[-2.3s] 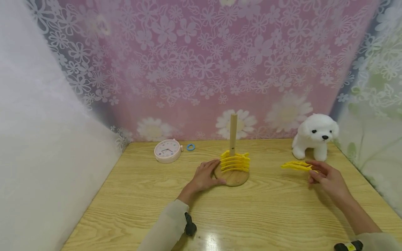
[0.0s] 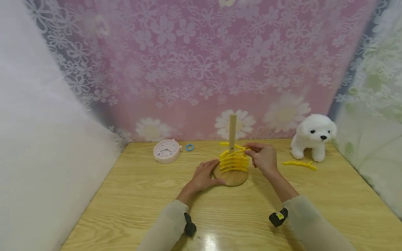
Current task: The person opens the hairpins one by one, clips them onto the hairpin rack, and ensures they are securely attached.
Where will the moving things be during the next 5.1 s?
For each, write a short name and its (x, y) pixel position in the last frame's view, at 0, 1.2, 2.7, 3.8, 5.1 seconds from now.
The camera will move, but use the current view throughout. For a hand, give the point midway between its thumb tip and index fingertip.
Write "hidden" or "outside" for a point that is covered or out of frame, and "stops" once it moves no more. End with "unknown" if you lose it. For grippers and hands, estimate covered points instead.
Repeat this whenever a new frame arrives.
right hand: (248, 148) (246, 150) (274, 156) (307, 162) (305, 165)

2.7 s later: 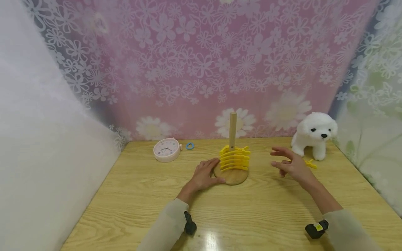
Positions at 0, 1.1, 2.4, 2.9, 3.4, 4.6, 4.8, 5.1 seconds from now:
yellow hair clip: (307, 164) (307, 164) (296, 163) (287, 160) (276, 150) (239, 145) stops
right hand: (275, 154) (308, 160) (305, 163) (298, 160) (290, 151) (255, 142) (254, 142) (251, 143)

